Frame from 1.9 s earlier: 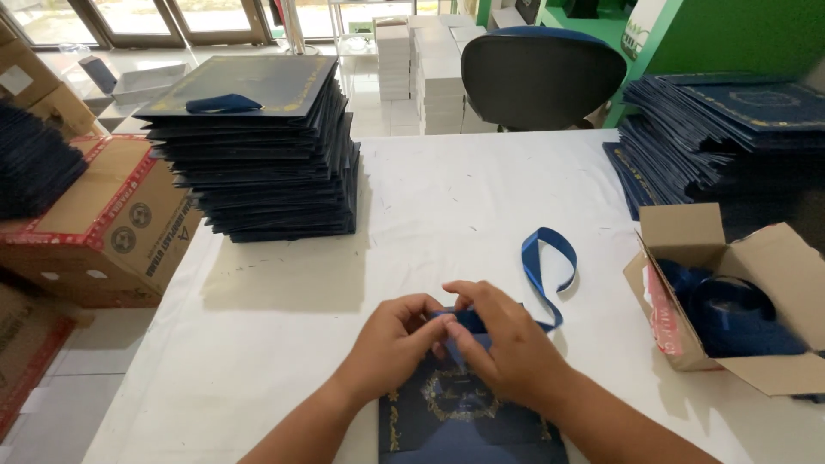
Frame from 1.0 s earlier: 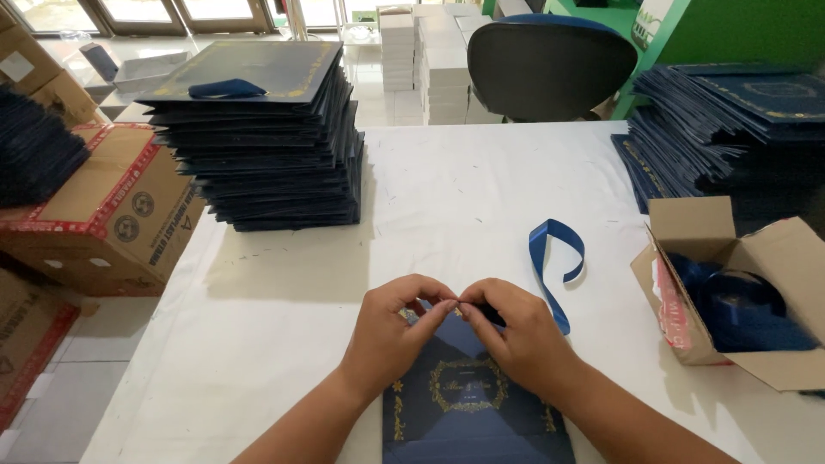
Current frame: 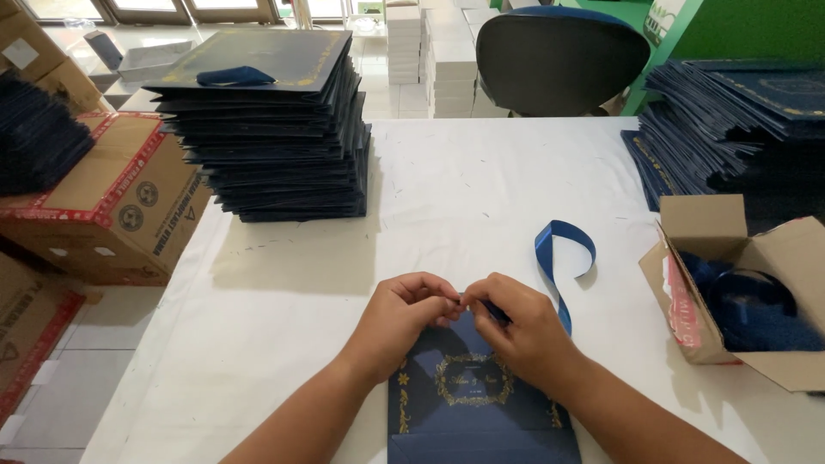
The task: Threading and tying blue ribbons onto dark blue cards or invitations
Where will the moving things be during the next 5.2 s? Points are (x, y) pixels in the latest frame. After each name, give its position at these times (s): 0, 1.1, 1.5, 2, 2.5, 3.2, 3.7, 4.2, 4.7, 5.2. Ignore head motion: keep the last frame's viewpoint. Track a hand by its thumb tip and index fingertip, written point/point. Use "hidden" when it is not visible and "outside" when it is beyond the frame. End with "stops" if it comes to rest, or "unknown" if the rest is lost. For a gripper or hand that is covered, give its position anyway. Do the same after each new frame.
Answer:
dark blue paper bag with gold print: (477, 389) (477, 389) (477, 389) (486, 387) (454, 378) (467, 418) (479, 419) (488, 419) (489, 419) (455, 414)
blue satin ribbon: (549, 272) (559, 272) (548, 263) (559, 239) (551, 262) (560, 273) (562, 274) (562, 275) (567, 282) (546, 298)
left hand: (452, 304)/(459, 302) (453, 293)/(454, 308) (455, 301)/(459, 304) (491, 324)/(494, 290) (453, 285)/(439, 278) (436, 306)/(463, 319) (448, 312)/(467, 316) (454, 318)/(474, 318) (455, 316)/(472, 317) (392, 260)/(409, 247)
right hand: (474, 303)/(462, 306) (467, 302)/(460, 295) (466, 301)/(466, 306) (500, 277)/(505, 281) (473, 309)/(475, 309) (469, 314)/(473, 322) (468, 322)/(470, 328) (469, 322)/(471, 326) (465, 325)/(476, 329) (443, 350)/(457, 307)

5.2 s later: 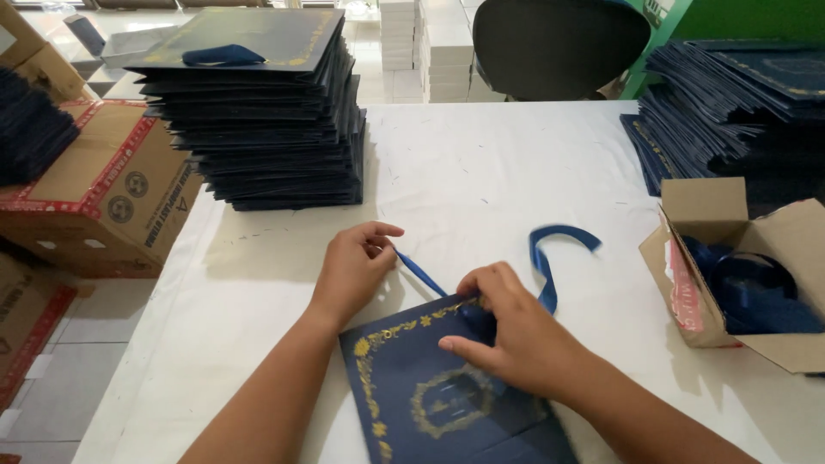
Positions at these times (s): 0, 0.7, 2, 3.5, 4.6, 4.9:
dark blue paper bag with gold print: (455, 405) (437, 408) stops
blue satin ribbon: (545, 286) (522, 302) (437, 247) (470, 278) (490, 304) (467, 301)
left hand: (388, 250)/(405, 237) (486, 338)/(474, 304) (432, 253)/(458, 237) (447, 268)/(448, 240) (466, 282)/(462, 234) (470, 285)/(468, 257)
right hand: (442, 341)/(455, 296) (514, 282)/(533, 293) (441, 317)/(433, 289) (494, 285)/(499, 236) (468, 311)/(477, 284) (484, 283)/(479, 281)

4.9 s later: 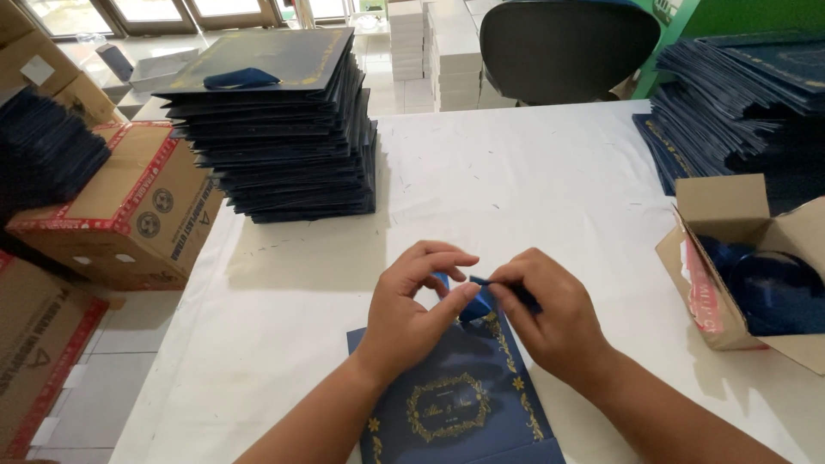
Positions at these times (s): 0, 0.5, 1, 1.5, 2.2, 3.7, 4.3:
left hand: (478, 285)/(475, 259) (472, 280)/(476, 270) (474, 283)/(478, 273) (473, 289)/(476, 278) (472, 294)/(478, 282) (461, 294)/(467, 299) (400, 333)/(389, 320)
right hand: (492, 284)/(487, 282) (494, 280)/(481, 282) (486, 289)/(482, 285) (487, 292)/(484, 288) (488, 293)/(481, 288) (481, 296)/(475, 288) (481, 297)/(481, 295)

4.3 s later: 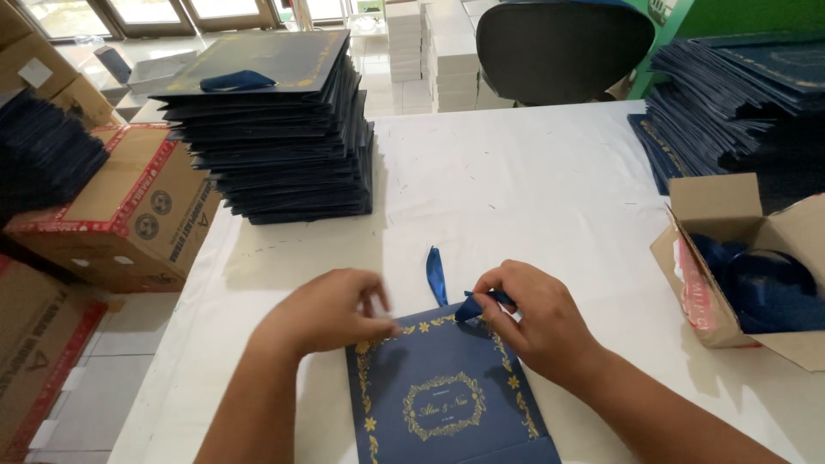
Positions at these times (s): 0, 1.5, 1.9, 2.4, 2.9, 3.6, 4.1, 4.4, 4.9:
dark blue paper bag with gold print: (445, 410) (525, 394) (532, 401) (527, 390) (526, 393) (518, 396) (530, 413) (534, 409) (506, 423)
blue satin ribbon: (469, 307) (557, 289) (562, 291) (562, 286) (556, 287) (550, 291) (492, 361) (502, 357) (489, 346)
left hand: (397, 334)/(386, 321) (457, 338)/(455, 330) (461, 341)/(459, 335) (456, 332)/(454, 327) (460, 328)/(456, 327) (448, 318)/(450, 310) (395, 241)/(381, 225) (437, 317)/(402, 333) (437, 283)/(422, 288)
right hand: (477, 297)/(477, 295) (478, 337)/(486, 337) (481, 338)/(492, 337) (472, 331)/(480, 333) (472, 330)/(480, 335) (461, 342)/(469, 337) (514, 274)/(497, 259) (502, 283)/(508, 285) (498, 284)/(510, 292)

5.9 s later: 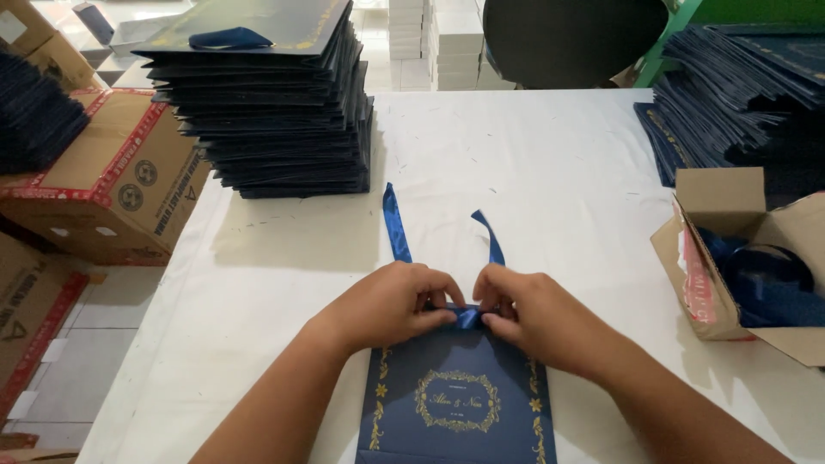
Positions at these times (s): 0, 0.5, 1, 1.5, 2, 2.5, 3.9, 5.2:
dark blue paper bag with gold print: (458, 403) (457, 408) (473, 408) (473, 409) (473, 409) (473, 409) (473, 409) (437, 376)
blue satin ribbon: (465, 317) (461, 322) (471, 321) (467, 321) (469, 315) (473, 312) (461, 272) (436, 261)
left hand: (448, 322)/(461, 306) (430, 278)/(395, 288) (435, 279)/(425, 293) (440, 237)/(430, 221) (442, 217)/(444, 213) (462, 233)/(468, 223) (442, 211)/(455, 207) (405, 191)/(417, 191)
right hand: (489, 321)/(486, 310) (485, 296)/(515, 304) (493, 268)/(503, 274) (485, 232)/(495, 236) (466, 227)/(466, 227) (466, 218)/(470, 217) (450, 255)/(450, 255) (454, 254)/(433, 270)

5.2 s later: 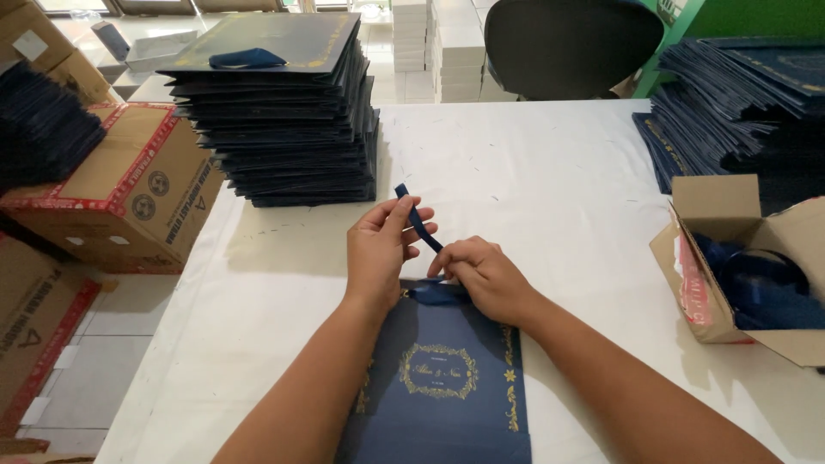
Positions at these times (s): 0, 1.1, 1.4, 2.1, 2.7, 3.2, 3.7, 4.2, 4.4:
dark blue paper bag with gold print: (438, 376) (422, 345) (416, 353) (423, 352) stops
blue satin ribbon: (436, 264) (435, 252) (433, 249) (446, 248) (448, 250) (448, 247) (445, 255) stops
left hand: (407, 199)/(418, 200) (428, 262)/(423, 194) (425, 251)/(397, 165) (436, 250)/(438, 166) (442, 251)/(441, 169) (435, 241)/(410, 164) (439, 243)/(410, 173) (437, 245)/(415, 188) (439, 244)/(421, 190)
right hand: (455, 260)/(434, 275) (433, 247)/(436, 257) (441, 260)/(442, 265) (462, 244)/(444, 255) (461, 242)/(463, 257) (461, 239)/(457, 236) (457, 259)/(452, 235) (445, 271)/(453, 245) (448, 266)/(455, 247)

